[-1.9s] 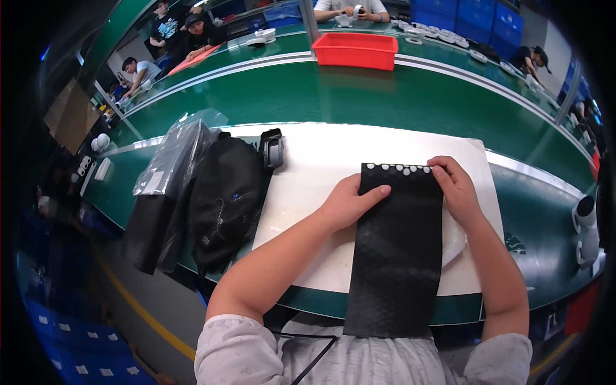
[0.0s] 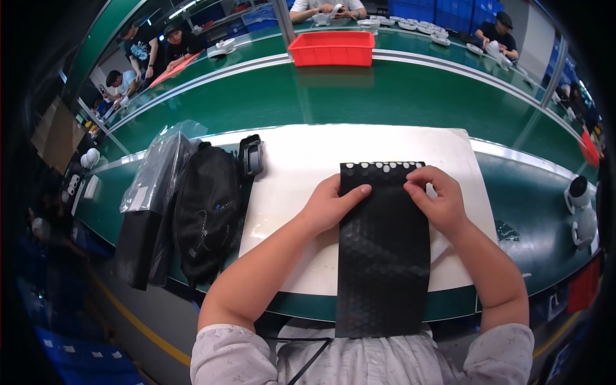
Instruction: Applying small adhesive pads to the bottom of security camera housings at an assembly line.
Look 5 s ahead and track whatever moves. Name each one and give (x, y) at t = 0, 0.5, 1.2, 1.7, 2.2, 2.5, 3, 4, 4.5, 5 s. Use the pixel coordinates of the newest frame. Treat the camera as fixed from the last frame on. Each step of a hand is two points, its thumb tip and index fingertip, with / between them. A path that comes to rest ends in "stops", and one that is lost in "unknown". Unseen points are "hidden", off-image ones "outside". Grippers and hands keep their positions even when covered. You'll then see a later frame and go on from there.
left hand: (368, 187)/(366, 186) (368, 187)/(367, 184) (368, 200)/(368, 171) (373, 211)/(385, 193) (371, 205)/(380, 193) (369, 206)/(379, 194) (367, 206)/(378, 196) (365, 199)/(373, 191) (365, 200)/(371, 194) (370, 199)/(375, 192)
right hand: (409, 189)/(409, 177) (406, 191)/(407, 183) (401, 205)/(397, 196) (395, 222)/(390, 212) (393, 228)/(388, 216) (393, 229)/(387, 217) (393, 230)/(387, 218) (390, 227)/(385, 215) (391, 225)/(385, 213) (395, 223)/(391, 211)

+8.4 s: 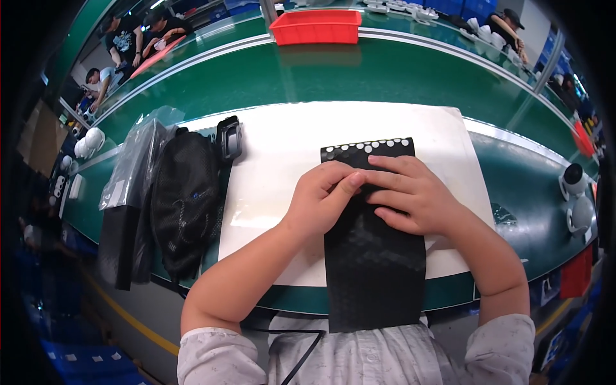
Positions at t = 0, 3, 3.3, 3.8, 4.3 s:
right hand: (385, 210)/(378, 200) (386, 200)/(372, 177) stops

